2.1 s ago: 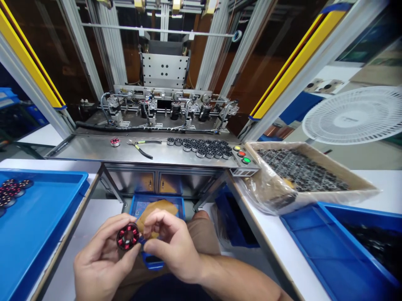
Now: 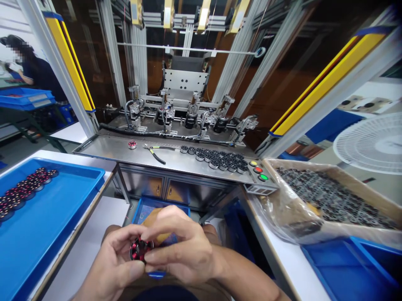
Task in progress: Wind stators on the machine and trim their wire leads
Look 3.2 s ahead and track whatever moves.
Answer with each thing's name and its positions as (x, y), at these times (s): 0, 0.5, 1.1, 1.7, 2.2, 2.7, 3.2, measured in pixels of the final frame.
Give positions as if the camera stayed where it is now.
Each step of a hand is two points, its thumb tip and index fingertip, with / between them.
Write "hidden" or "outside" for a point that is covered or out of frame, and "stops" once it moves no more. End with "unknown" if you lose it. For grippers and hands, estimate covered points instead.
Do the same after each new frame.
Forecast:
stator with red windings: (141, 251) (140, 247) (137, 242) (122, 250) (132, 245) (121, 255) (136, 245)
left hand: (140, 258)/(148, 232) (147, 252)/(139, 234) (127, 255)/(142, 235) (103, 271)/(106, 250) (123, 264)/(137, 240) (107, 255)/(136, 242) (128, 253)/(140, 238)
right hand: (148, 273)/(146, 266) (159, 255)/(153, 250) (150, 244)/(147, 249) (141, 234)/(139, 250) (148, 247)/(138, 254) (134, 247)/(129, 257) (140, 271)/(145, 234)

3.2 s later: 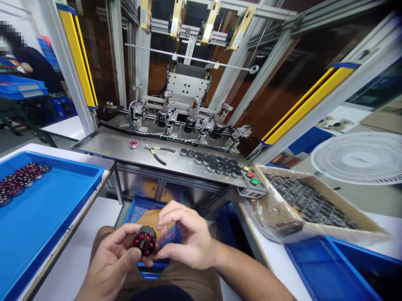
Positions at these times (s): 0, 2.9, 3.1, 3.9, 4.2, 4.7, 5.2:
stator with red windings: (145, 241) (139, 259) (139, 263) (140, 225) (139, 224) (137, 234) (144, 244)
left hand: (140, 248)/(147, 234) (120, 241)/(141, 238) (131, 238)/(158, 264) (137, 241)/(132, 224) (138, 237)/(131, 221) (128, 249)/(132, 226) (133, 250)/(134, 230)

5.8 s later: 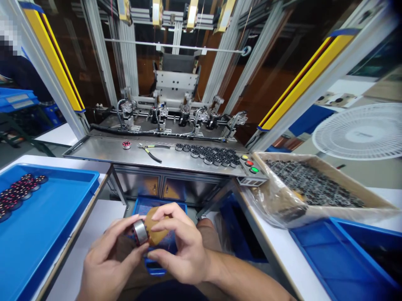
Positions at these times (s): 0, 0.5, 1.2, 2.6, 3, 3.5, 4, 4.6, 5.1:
stator with red windings: (140, 232) (140, 237) (139, 251) (100, 236) (109, 234) (125, 232) (124, 237) (125, 243) (126, 254)
green and black wire cutters: (149, 150) (149, 150) (149, 150) (151, 151) (161, 201) (160, 263) (151, 262) (152, 260) (154, 263)
left hand: (141, 245)/(136, 220) (141, 247)/(137, 226) (139, 257)/(145, 241) (103, 250)/(101, 242) (107, 244)/(104, 235) (125, 244)/(125, 237) (122, 249)/(123, 239) (122, 258)/(126, 250) (124, 260)/(123, 247)
right hand: (148, 258)/(149, 233) (152, 236)/(157, 242) (162, 217)/(166, 217) (150, 158)/(152, 153) (161, 203)/(154, 199) (162, 296)/(151, 245) (160, 285)/(141, 246) (161, 281)/(143, 243) (161, 287)/(141, 241)

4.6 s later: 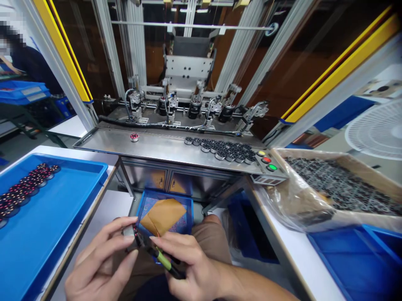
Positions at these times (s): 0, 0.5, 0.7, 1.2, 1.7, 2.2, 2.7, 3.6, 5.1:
stator with red windings: (133, 237) (134, 247) (134, 250) (130, 245) (132, 236) (131, 238) (130, 236) (109, 240) hidden
green and black wire cutters: (160, 256) (163, 261) (160, 261) (166, 241) (170, 271) (160, 262) (159, 259) (174, 242) (157, 149)
left hand: (130, 250)/(133, 244) (131, 253)/(130, 241) (133, 258)/(133, 245) (124, 247)/(118, 230) (124, 242)/(134, 233) (120, 247)/(113, 269) (120, 244)/(115, 261) (96, 255)/(109, 220) outside
right hand: (168, 276)/(151, 239) (169, 282)/(149, 237) (166, 281)/(149, 240) (170, 261)/(152, 235) outside/(154, 272) outside/(156, 281) (173, 298)/(158, 281) (176, 265)/(167, 232) (156, 153)/(159, 149)

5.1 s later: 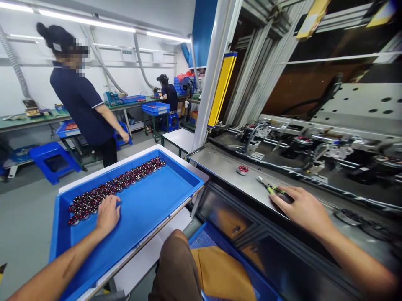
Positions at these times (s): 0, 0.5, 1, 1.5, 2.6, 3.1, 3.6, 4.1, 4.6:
stator with red windings: (242, 170) (242, 170) (242, 170) (239, 160) outside (283, 290) outside outside outside
green and black wire cutters: (274, 191) (275, 189) (279, 180) (277, 179) (305, 192) stops
left hand: (124, 205)/(122, 201) (123, 205)/(123, 202) (187, 172)/(185, 163) (249, 159)/(246, 155) outside/(307, 274) outside/(283, 255) outside/(283, 266) outside/(292, 287) unknown
right hand: (270, 194)/(273, 191) (271, 192)/(272, 188) (273, 182)/(278, 179) (269, 180)/(277, 179) outside outside outside outside outside

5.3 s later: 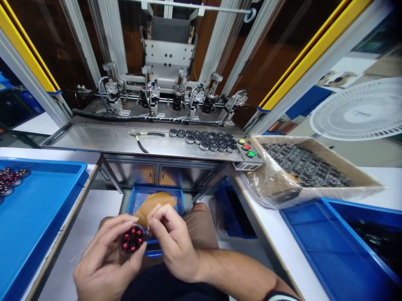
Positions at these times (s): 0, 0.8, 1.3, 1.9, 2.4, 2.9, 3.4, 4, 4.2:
stator with red windings: (133, 239) (123, 240) (127, 242) (125, 245) (125, 244) (132, 256) (126, 251) (126, 244) (128, 243)
left hand: (139, 243)/(134, 227) (130, 240)/(123, 226) (134, 244)/(129, 231) (134, 245)/(130, 231) (136, 245)/(128, 229) (144, 265)/(145, 238) (140, 253)/(127, 235) (138, 259)/(122, 223) (122, 263)/(134, 227)
right hand: (153, 220)/(154, 229) (137, 243)/(143, 240) (143, 234)/(146, 243) (144, 241)/(141, 243) (144, 264)/(143, 243) (136, 285)/(139, 273) (148, 261)/(140, 255) (144, 247)/(139, 252) (145, 243)/(142, 248)

